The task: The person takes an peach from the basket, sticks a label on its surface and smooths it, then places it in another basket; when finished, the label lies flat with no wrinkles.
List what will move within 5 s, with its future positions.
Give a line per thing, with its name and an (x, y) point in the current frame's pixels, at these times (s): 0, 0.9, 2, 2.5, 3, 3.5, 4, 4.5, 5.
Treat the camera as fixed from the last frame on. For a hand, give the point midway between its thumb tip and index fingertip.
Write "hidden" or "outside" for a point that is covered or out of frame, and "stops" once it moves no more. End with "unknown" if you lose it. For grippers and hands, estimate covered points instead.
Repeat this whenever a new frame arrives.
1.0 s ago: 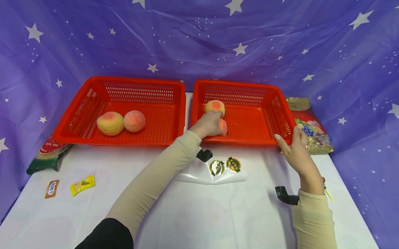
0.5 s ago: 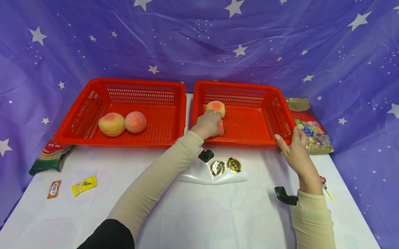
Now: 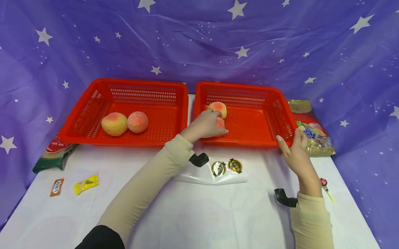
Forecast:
pink speckled peach: (138, 122) (138, 122) (134, 123) (135, 122) (160, 117) (206, 189) (210, 196) stops
left hand: (226, 125) (142, 149) (141, 146) (141, 147) (143, 147) (145, 147) (145, 146) (149, 150) (176, 166)
right hand: (295, 133) (288, 123) (128, 116) (130, 122) (157, 120) (207, 192) (209, 199) (214, 188) (219, 169)

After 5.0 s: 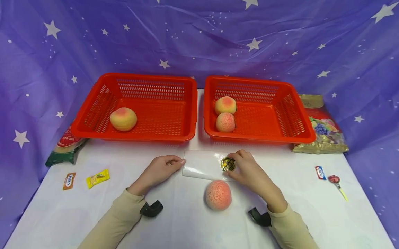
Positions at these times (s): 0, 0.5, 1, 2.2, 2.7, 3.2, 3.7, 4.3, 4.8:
pink speckled peach: (218, 195) (218, 195) (218, 195) (218, 195) (218, 195) (219, 196) (211, 179) (206, 177) (205, 177)
round gold and black sticker: (228, 164) (223, 163) (219, 162) (221, 157) (227, 156) (230, 157) (231, 154) (214, 167) (212, 169)
glossy white sticker backing sheet: (217, 165) (213, 164) (208, 162) (203, 167) (205, 160) stops
left hand: (184, 164) (183, 161) (202, 171) (203, 175) (194, 189) (229, 202) (215, 179) (210, 174) (209, 174)
right hand: (229, 168) (225, 171) (220, 170) (225, 160) (234, 157) (239, 157) (241, 158) (222, 176) (217, 180)

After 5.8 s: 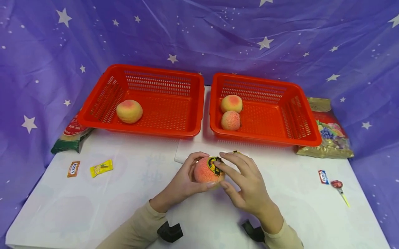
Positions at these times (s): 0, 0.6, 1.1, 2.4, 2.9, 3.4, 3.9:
pink speckled peach: (208, 172) (206, 169) (205, 169) (204, 169) (207, 172) (237, 145) (261, 113)
round gold and black sticker: (216, 165) (213, 161) (210, 159) (211, 162) (214, 168) (249, 144) hidden
left hand: (212, 171) (212, 172) (209, 170) (212, 171) (215, 174) (247, 146) (267, 112)
right hand: (219, 174) (216, 170) (216, 171) (273, 139) (317, 127) stops

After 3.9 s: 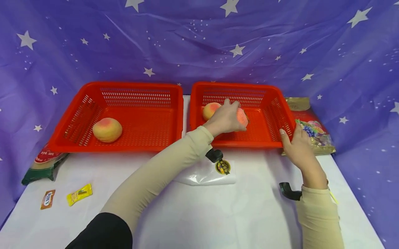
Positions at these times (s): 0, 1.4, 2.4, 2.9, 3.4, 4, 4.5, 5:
pink speckled peach: (239, 119) (237, 130) (233, 130) stops
yellow peach with red blush: (107, 130) (107, 130) (107, 130) (107, 130) (107, 130) (102, 130) (105, 127) (130, 125)
left hand: (245, 118) (245, 130) (159, 149) (115, 158) (119, 155) stops
right hand: (296, 127) (296, 127) (295, 128) (239, 109) (113, 123) (93, 126) (100, 127) (125, 130)

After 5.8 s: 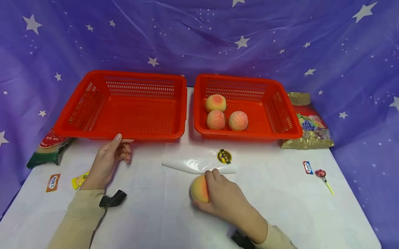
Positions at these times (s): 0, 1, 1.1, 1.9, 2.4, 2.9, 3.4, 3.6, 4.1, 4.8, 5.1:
yellow peach with red blush: (203, 190) (203, 191) (203, 191) (203, 191) (203, 191) (203, 191) (203, 191) (203, 191) (206, 191) (200, 176) (201, 177)
round gold and black sticker: (224, 156) (224, 156) (224, 156) (223, 159) (222, 159) (223, 157) (225, 160) (226, 159) (224, 159) (215, 171) (213, 173)
glossy white sticker backing sheet: (199, 160) (199, 160) (199, 160) (196, 161) (197, 160) (196, 160) (193, 153) stops
left hand: (124, 141) (157, 153) (160, 152) (162, 151) (162, 153) (161, 151) (159, 152) (183, 173) (212, 194) (201, 175) (202, 176)
right hand: (201, 192) (225, 159) (224, 160) (220, 162) (223, 156) (230, 159) (232, 160) (232, 160) (230, 161) (222, 166) (218, 168)

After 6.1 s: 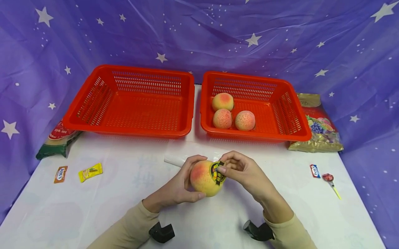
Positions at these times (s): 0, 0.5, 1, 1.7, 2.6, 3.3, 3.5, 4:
yellow peach with red blush: (206, 178) (205, 177) (204, 184) (198, 176) (198, 170) stops
round gold and black sticker: (218, 173) (216, 172) (214, 182) (209, 181) (206, 163) (205, 161) (204, 160) (208, 162)
left hand: (206, 177) (205, 177) (205, 184) (202, 173) (199, 170) (198, 169) stops
right hand: (222, 169) (219, 169) (213, 174) (202, 175) (207, 172) (225, 165) (273, 136) (311, 123)

